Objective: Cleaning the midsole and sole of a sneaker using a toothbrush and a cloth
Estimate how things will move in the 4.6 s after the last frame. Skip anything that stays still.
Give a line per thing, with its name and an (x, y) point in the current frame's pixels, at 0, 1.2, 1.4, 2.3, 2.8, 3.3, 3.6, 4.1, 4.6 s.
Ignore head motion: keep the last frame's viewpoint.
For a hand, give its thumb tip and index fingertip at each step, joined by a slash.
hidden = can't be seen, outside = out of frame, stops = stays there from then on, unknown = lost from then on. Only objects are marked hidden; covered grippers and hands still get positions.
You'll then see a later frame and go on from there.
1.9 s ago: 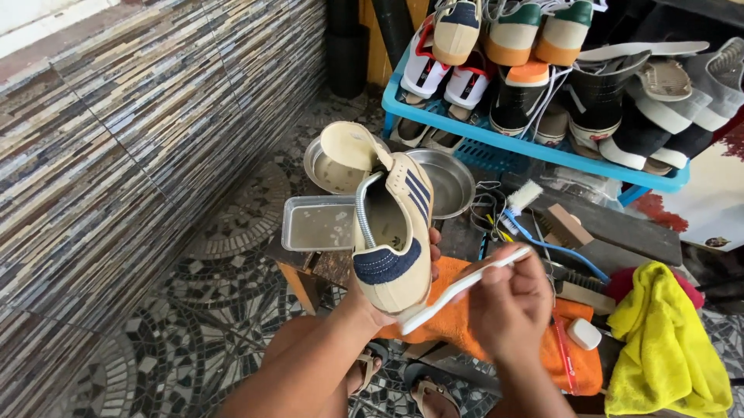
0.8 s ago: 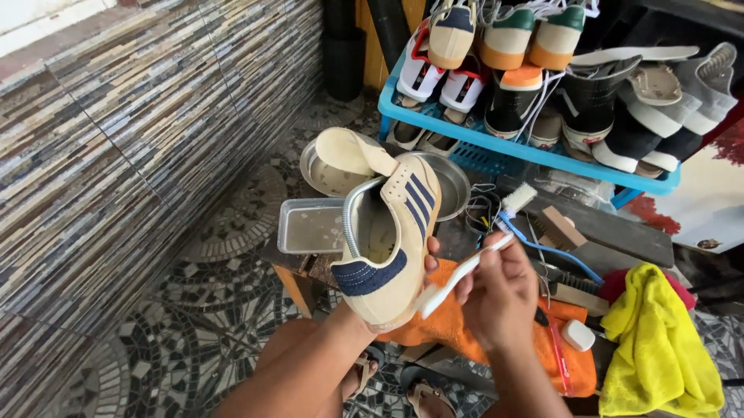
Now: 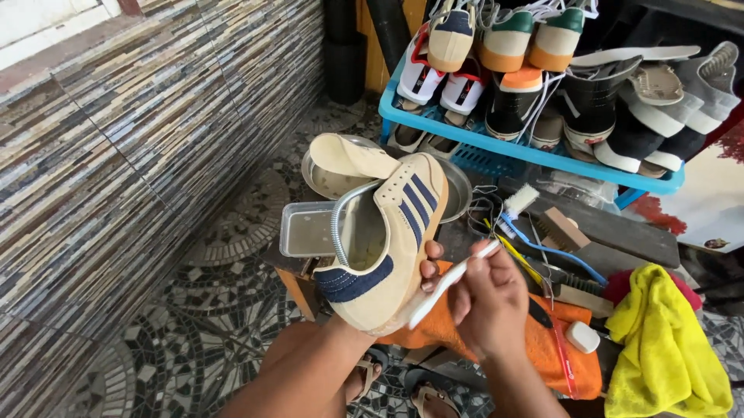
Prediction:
white toothbrush: (452, 279) (434, 283) (447, 276) (477, 285) (453, 299) (477, 289) (484, 283) (452, 299) (484, 281)
right hand: (474, 258)/(469, 258) (462, 263)/(459, 261) (472, 261)/(466, 261) (497, 279)/(504, 278) (480, 295)/(491, 294) (498, 281)/(505, 281) (504, 275)/(508, 277) (483, 287)/(488, 285) (504, 268)/(507, 273)

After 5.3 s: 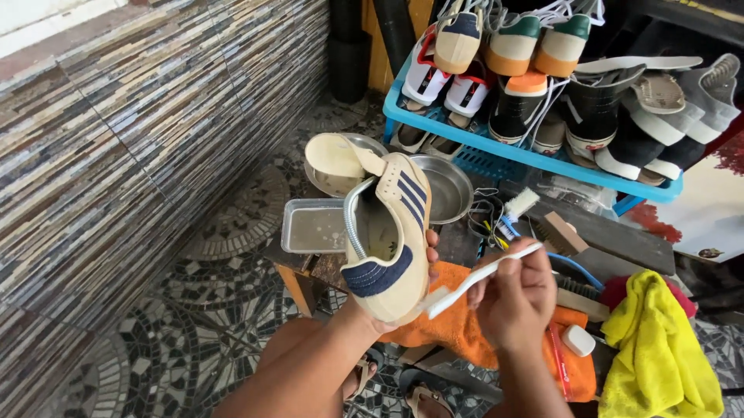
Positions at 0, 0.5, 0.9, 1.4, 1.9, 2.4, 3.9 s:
cream sneaker with navy stripes: (388, 237) (379, 240) (372, 237) (365, 233) (372, 232) (375, 232) (363, 217)
white toothbrush: (482, 273) (448, 287) (450, 268) (429, 282) (454, 271) (424, 305) (475, 266)
left hand: (393, 235)/(425, 236) (392, 236)/(421, 238) (400, 254)/(419, 240) (385, 226)/(412, 233) (387, 227)/(414, 224) (390, 234)/(424, 233) (359, 218)/(392, 203)
right hand: (503, 259)/(495, 267) (470, 265)/(467, 264) (468, 259)/(460, 264) (448, 267)/(440, 276) (475, 264)/(475, 263) (456, 303)/(468, 304) (483, 269)/(494, 269)

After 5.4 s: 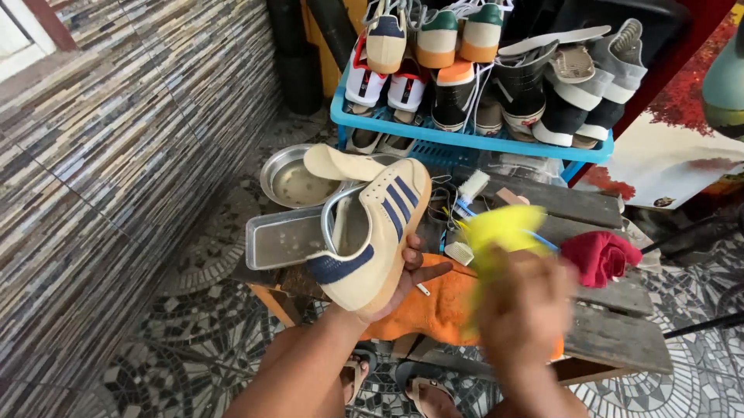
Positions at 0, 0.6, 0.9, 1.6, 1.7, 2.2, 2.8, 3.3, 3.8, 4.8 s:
cream sneaker with navy stripes: (371, 235) (352, 233) (350, 237) (350, 239) (352, 240) (359, 243) (364, 239) (365, 240) (351, 239) (332, 231)
yellow cloth: (500, 250) (403, 291) (403, 286) (419, 289) (419, 287) (404, 315) (411, 322) (407, 320) (394, 322) (434, 301)
left hand: (377, 229)/(407, 228) (356, 224)/(385, 226) (355, 229)/(384, 229) (346, 236)/(375, 217) (345, 236)/(380, 226) (357, 233)/(392, 236) (364, 236)/(402, 248) (357, 232)/(400, 235) (362, 228)/(387, 230) (337, 234)/(367, 225)
right hand: (498, 272)/(499, 247) (405, 302)/(403, 269) (400, 316)/(394, 295) (366, 319)/(351, 310) (366, 321)/(350, 311) (414, 294)/(411, 281) (410, 291)/(408, 275) (412, 281)/(416, 261) (395, 315)/(396, 291) (438, 313)/(419, 301)

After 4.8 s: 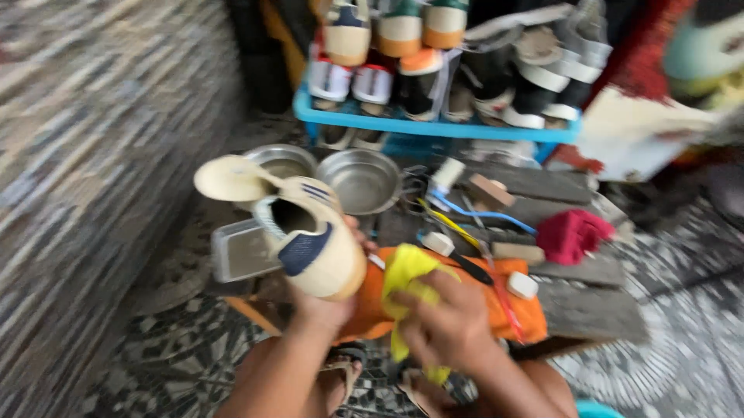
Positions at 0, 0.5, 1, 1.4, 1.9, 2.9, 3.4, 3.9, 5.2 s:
cream sneaker with navy stripes: (305, 232) (322, 217) (309, 212) (317, 212) (354, 221) (305, 222) (245, 222) (194, 224) (204, 221)
white toothbrush: (372, 257) (372, 257) (372, 257) (372, 257) (372, 257) (372, 257) (369, 256) (331, 246) (278, 240)
yellow cloth: (413, 296) (605, 260) (581, 272) stops
left hand: (310, 236)/(341, 223) (316, 227)/(334, 216) (287, 232)/(296, 196) (318, 246)/(300, 209) (354, 286)/(354, 229) (314, 235)/(319, 219) (267, 244)/(229, 206) (214, 241)/(183, 210) (224, 235)/(192, 206)
right hand: (416, 308)/(396, 298) (640, 237)/(639, 208) (418, 284)/(428, 224) (390, 268)/(385, 236) (447, 214)/(416, 215) (390, 208)/(375, 207) (375, 265)/(394, 260) (354, 250)/(355, 241) (312, 241)/(308, 230)

